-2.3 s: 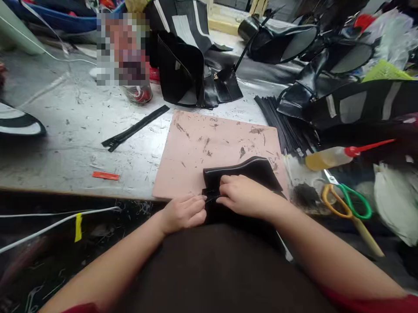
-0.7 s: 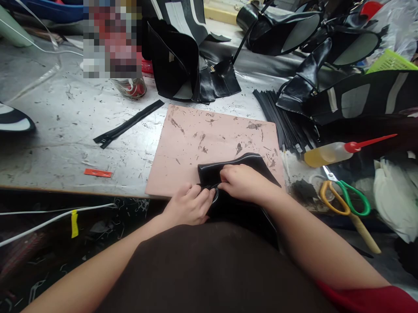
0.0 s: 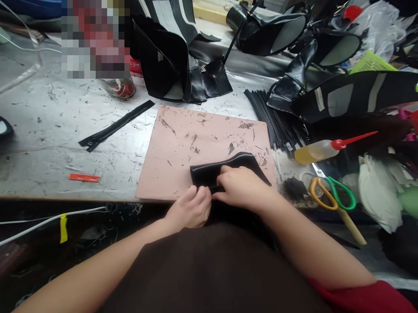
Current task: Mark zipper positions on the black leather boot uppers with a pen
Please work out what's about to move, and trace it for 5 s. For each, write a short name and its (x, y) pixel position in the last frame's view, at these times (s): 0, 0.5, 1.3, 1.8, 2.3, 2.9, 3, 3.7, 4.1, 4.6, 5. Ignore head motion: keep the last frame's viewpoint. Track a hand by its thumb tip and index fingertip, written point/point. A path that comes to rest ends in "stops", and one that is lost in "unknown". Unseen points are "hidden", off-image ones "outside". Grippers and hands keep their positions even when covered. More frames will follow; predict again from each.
thin white and yellow marking pen: (277, 162) (277, 162) hidden hidden hidden hidden hidden hidden (283, 158) (306, 148) (252, 183)
left hand: (208, 203)/(209, 196) (210, 205)/(214, 198) (218, 200)/(221, 195) (219, 194)/(224, 192) (234, 193)/(236, 186) (234, 195)/(237, 190) (237, 194)/(237, 189) (240, 189)/(246, 187) (238, 190)/(245, 187) (225, 202)/(234, 195) (214, 204)/(224, 192)
right hand: (215, 193)/(222, 190) (225, 183)/(229, 186) (226, 185)/(227, 186) (241, 180)/(248, 188) (240, 178)/(244, 185) (258, 182)/(268, 183) (258, 182)/(268, 183) (264, 178)/(272, 184) (275, 172)/(282, 168) (295, 163)/(296, 164) (235, 179)/(231, 183)

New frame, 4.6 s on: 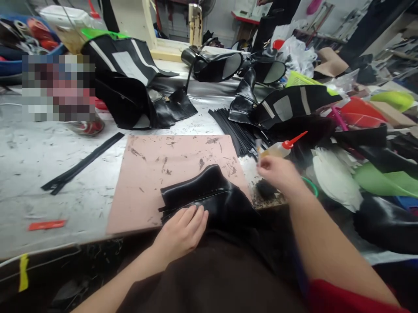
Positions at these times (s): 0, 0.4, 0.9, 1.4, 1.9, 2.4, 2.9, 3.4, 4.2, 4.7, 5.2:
thin white and yellow marking pen: (259, 156) (213, 198) (201, 201) (201, 202) (201, 202) (204, 199) (204, 200) (206, 199) (204, 199) (203, 199) (241, 167)
left hand: (198, 222)/(206, 212) (189, 227)/(199, 211) (189, 227)/(198, 211) (190, 228)/(198, 211) (189, 227)/(199, 213) (189, 227)/(198, 213) (189, 227)/(198, 213) (189, 228)/(199, 213) (190, 227)/(199, 213) (190, 227)/(199, 213) (171, 204)/(169, 202)
right hand: (257, 170)/(258, 171) (201, 198)/(200, 202) (195, 200)/(195, 205) (194, 201)/(195, 206) (195, 202)/(196, 207) (198, 198)/(199, 204) (198, 198)/(199, 204) (199, 199)/(201, 205) (198, 198)/(199, 203) (197, 199)/(198, 204) (239, 170)/(242, 169)

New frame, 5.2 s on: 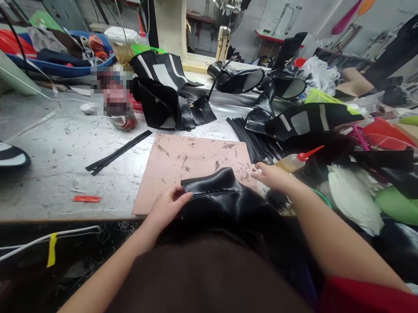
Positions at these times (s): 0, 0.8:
black leather boot upper: (219, 196) (218, 212)
left hand: (192, 193)/(188, 192) (204, 220)/(201, 201)
right hand: (253, 174)/(256, 173) (242, 198)/(234, 191)

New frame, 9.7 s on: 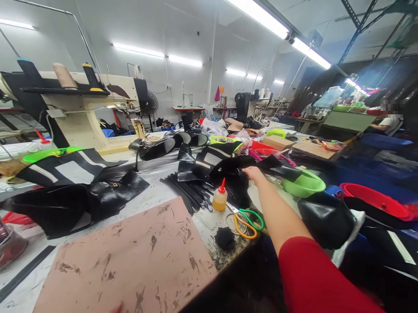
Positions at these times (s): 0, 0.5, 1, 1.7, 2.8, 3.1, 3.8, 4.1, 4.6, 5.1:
black zipper: hidden hidden outside outside outside outside (122, 238) (100, 250) stops
black zipper: hidden hidden outside outside outside outside (151, 245) (159, 258) outside outside
right hand: (240, 170)/(241, 170) (258, 166)/(257, 168) unknown

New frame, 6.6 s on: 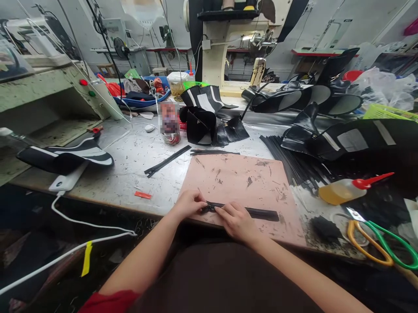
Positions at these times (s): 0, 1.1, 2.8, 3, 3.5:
black zipper: (214, 152) (182, 166) (163, 177) stops
black leather boot upper with gold buckle: hidden hidden (245, 158) (245, 157) (245, 167)
left hand: (205, 204)/(204, 206) (171, 177)/(175, 177) (232, 149)/(225, 152) (231, 153)/(230, 157) (231, 166)/(231, 157)
right hand: (224, 215)/(216, 209) (230, 215)/(217, 214) (255, 151)/(253, 150) (254, 151)/(251, 149) (262, 158)/(260, 157)

